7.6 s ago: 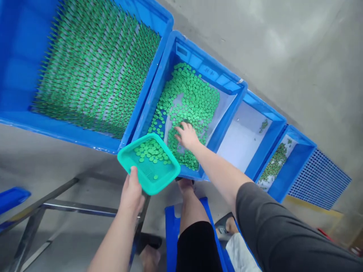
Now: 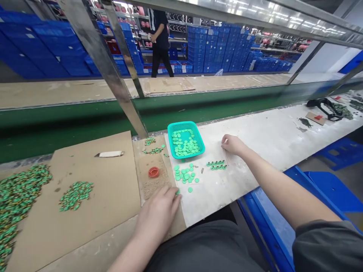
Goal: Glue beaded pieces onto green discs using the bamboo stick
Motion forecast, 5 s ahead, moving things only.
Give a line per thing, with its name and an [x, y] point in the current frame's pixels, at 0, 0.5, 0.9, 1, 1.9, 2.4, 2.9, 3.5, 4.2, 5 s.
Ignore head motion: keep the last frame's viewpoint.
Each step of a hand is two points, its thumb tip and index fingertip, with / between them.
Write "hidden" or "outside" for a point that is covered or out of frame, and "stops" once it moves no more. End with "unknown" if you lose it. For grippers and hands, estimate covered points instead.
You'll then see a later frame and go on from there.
bamboo stick: hidden [249, 158] [198, 172] [185, 166] [159, 158] [159, 158] [177, 193] [176, 198] [175, 197] [155, 157]
green disc: [178, 192] [155, 208] [154, 210] [154, 210] [157, 209] [157, 209] [160, 209] [162, 207] stops
left hand: [175, 195]/[177, 194] [152, 215]/[153, 221] [154, 214]/[154, 212] [152, 222]/[154, 216] [148, 228]/[156, 216] [149, 228]/[155, 215] [151, 231]/[158, 216] [151, 232]/[159, 220] [151, 232]/[158, 218] [150, 231]/[158, 216]
right hand: [217, 141]/[220, 139] [226, 161]/[225, 162] [180, 180]/[185, 183] [169, 172]/[173, 175] [149, 168]/[157, 176] [149, 168]/[156, 176] [159, 198]/[159, 204] [155, 206]/[158, 213] [155, 206]/[158, 213] [145, 168]/[155, 174]

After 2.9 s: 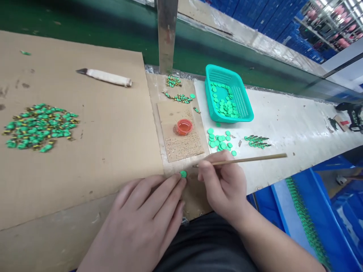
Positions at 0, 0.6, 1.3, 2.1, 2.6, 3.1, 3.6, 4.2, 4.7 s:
bamboo stick: [240, 160] [228, 166] [226, 165] [204, 95] [212, 95] [228, 163] [221, 161] [245, 158] [226, 197]
right hand: [201, 161]/[203, 169] [190, 171]/[195, 181] [189, 171]/[193, 181] [181, 110]/[195, 125] [189, 109]/[199, 125] [193, 170]/[196, 182] [191, 168]/[194, 181] [213, 162]/[212, 170] [201, 178]/[192, 182]

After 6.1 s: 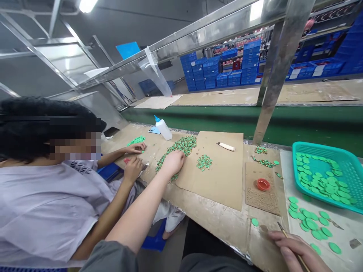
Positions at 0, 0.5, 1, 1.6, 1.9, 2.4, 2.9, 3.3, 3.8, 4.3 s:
bamboo stick: hidden hidden hidden [309, 252] [302, 226] [298, 224] [303, 233] [284, 218] [275, 214] [291, 212]
green disc: [255, 222] [255, 222] [255, 222] [255, 222] [255, 222] [255, 222] [259, 215] stops
green and gold beaded piece: hidden [220, 188] [272, 243] [257, 211] [258, 213] [259, 213] [262, 216] stops
left hand: [188, 160]/[186, 154] [220, 190]/[220, 184] [282, 256]/[274, 244] [255, 210]/[252, 209] [254, 210]/[255, 211] [255, 211]/[256, 212] [259, 216]/[260, 218] stops

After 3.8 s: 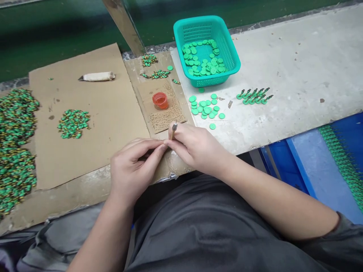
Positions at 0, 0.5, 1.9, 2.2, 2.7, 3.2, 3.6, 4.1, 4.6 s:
bamboo stick: [173, 132] [185, 118] [176, 116] [213, 128] [214, 135] [210, 140] [267, 138] [283, 137] [315, 120]
green disc: [170, 144] [169, 144] [169, 145] [164, 148] [162, 167] [177, 139] [234, 101] [235, 99] hidden
green and gold beaded piece: [168, 143] [168, 143] [168, 144] [158, 145] [144, 153] [173, 127] [240, 93] [241, 90] hidden
left hand: [164, 145]/[166, 147] [162, 146]/[167, 146] [163, 146]/[167, 146] [156, 143]/[156, 144] [134, 140]/[155, 151] [180, 113]/[174, 129] [241, 92]/[236, 99] [240, 92]/[236, 97] [216, 112]/[216, 115]
right hand: [164, 140]/[163, 144] [170, 132]/[174, 139] [167, 132]/[171, 135] [196, 140]/[200, 143] [199, 143]/[201, 151] [202, 149]/[204, 155] [257, 142]/[255, 148] [274, 138]/[271, 143] [306, 131]/[304, 116]

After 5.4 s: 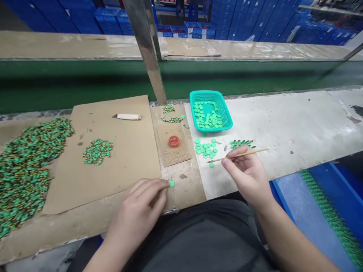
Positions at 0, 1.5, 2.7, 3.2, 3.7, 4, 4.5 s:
bamboo stick: [238, 155] [189, 123] [205, 152] [202, 175] [201, 175] [208, 158] [183, 124]
green disc: [172, 184] [175, 178] stops
left hand: [164, 191]/[169, 187] [168, 193]/[176, 184] [170, 197]/[179, 183] [171, 197]/[179, 187] [171, 198]/[179, 187] [171, 196]/[178, 183] [169, 195]/[178, 185]
right hand: [222, 158]/[231, 159] [171, 134]/[176, 142] [178, 156]/[181, 162] [176, 176]/[179, 182] [176, 178]/[178, 183] [181, 164]/[182, 167] [171, 134]/[177, 143]

